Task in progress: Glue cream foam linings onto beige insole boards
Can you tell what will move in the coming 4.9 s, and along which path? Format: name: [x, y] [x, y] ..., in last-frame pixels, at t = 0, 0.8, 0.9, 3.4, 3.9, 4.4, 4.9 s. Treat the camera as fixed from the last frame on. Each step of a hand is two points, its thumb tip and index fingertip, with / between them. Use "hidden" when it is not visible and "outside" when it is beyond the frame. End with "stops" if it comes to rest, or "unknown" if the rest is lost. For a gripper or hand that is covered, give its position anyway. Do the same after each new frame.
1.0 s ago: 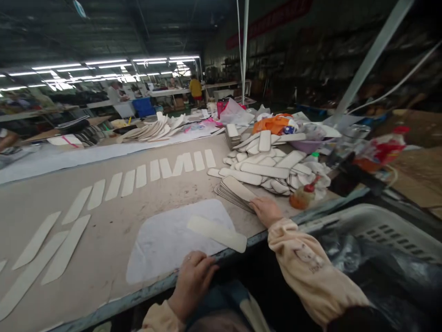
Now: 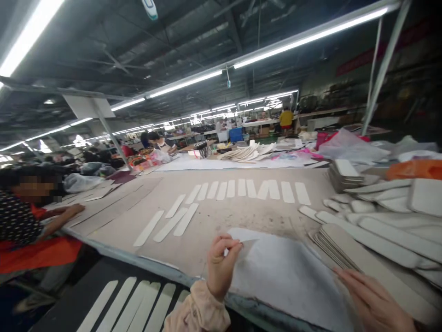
cream foam lining: [240, 247] [270, 253] [286, 261] [263, 281] [246, 272] [288, 273] [289, 257]
beige insole board: [334, 263] [276, 265] stops
left hand: [241, 248]/[241, 249] [229, 243]/[220, 240] [238, 248]/[227, 245] [241, 258]/[241, 258] [243, 269]/[241, 272] [235, 271]/[229, 278] [241, 249]/[236, 254]

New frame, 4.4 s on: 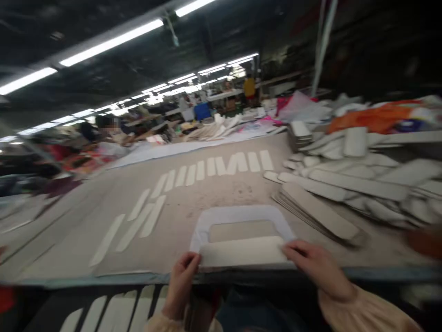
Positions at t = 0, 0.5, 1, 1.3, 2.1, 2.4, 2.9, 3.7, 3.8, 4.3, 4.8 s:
cream foam lining: [243, 252] [241, 233] [243, 232] [243, 233] [242, 233] [243, 232] [245, 233] [238, 231] [241, 232] [250, 237] [252, 235]
beige insole board: [243, 231] [243, 231] [243, 231] [243, 231] [243, 231] [243, 231] [247, 240] [247, 243] [252, 244] [260, 251] [260, 248]
left hand: [204, 257]/[201, 264] [212, 231]/[208, 237] [213, 233]/[211, 239] [213, 233]/[211, 240] [215, 232]/[210, 236] [213, 231]/[210, 233] [217, 235]/[212, 231] [213, 233]/[212, 227] [212, 235]/[210, 229] [216, 241]/[216, 231] [220, 241]/[217, 233]

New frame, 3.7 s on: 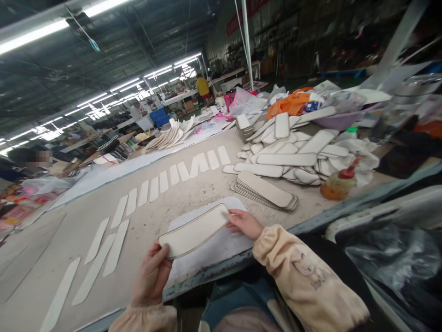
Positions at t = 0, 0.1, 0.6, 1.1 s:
cream foam lining: [195, 232] [198, 232] [206, 233] [208, 231]
beige insole board: [197, 242] [200, 242] [206, 246] [202, 245]
left hand: [169, 244]/[168, 238] [169, 246]/[168, 240] [177, 249]/[176, 239] [177, 249]/[176, 242]
right hand: [227, 215]/[227, 214] [230, 213]/[233, 217] [238, 213]/[241, 217] [238, 214]/[238, 218]

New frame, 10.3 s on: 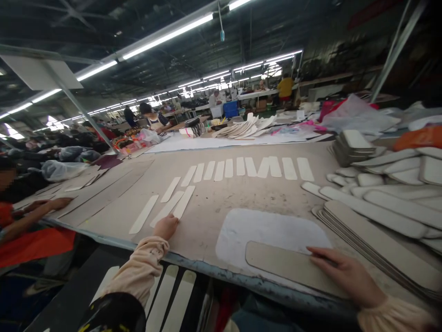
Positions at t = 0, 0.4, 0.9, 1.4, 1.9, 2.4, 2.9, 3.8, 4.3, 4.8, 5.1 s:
cream foam lining: [183, 203] [186, 201] [221, 227] [293, 282] [298, 266] [294, 264] stops
beige insole board: [294, 266] [298, 273] stops
right hand: [313, 259]/[308, 250] [319, 259]/[316, 244] [332, 269]/[316, 254] [346, 286]/[338, 289] [333, 272]/[340, 275] [331, 272]/[338, 277] [331, 272]/[338, 277] [331, 271]/[339, 276] [331, 272]/[338, 276] [330, 273]/[336, 276] [333, 271]/[336, 271]

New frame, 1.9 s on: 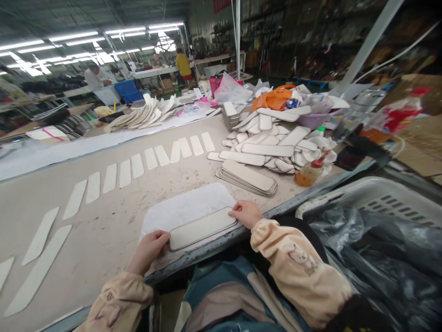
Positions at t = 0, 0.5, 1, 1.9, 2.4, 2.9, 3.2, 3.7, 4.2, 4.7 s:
left hand: [170, 234]/[169, 242] [169, 238]/[169, 240] [172, 237]/[165, 235] [172, 237]/[168, 238] [172, 237]/[168, 237] [172, 238]/[168, 237] [172, 239]/[168, 238] [173, 238]/[168, 237] [162, 236]/[160, 232] [214, 245]/[206, 223]
right hand: [230, 213]/[234, 212] [229, 214]/[234, 214] [229, 214]/[234, 214] [229, 213]/[234, 213] [230, 214]/[234, 214] [229, 215]/[233, 215] [229, 213]/[232, 211] [195, 250]/[198, 223] [219, 234]/[223, 211] [221, 233]/[223, 212]

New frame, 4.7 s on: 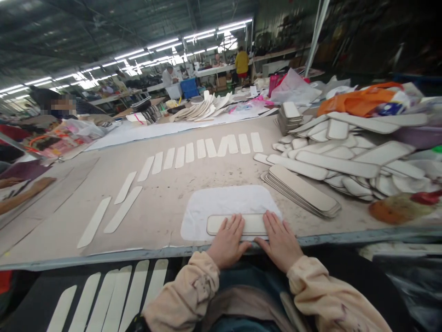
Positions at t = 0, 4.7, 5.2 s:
cream foam lining: [125, 187] hidden [179, 226]
right hand: [259, 236]/[264, 216] [264, 223]/[255, 222] [244, 234]/[240, 222]

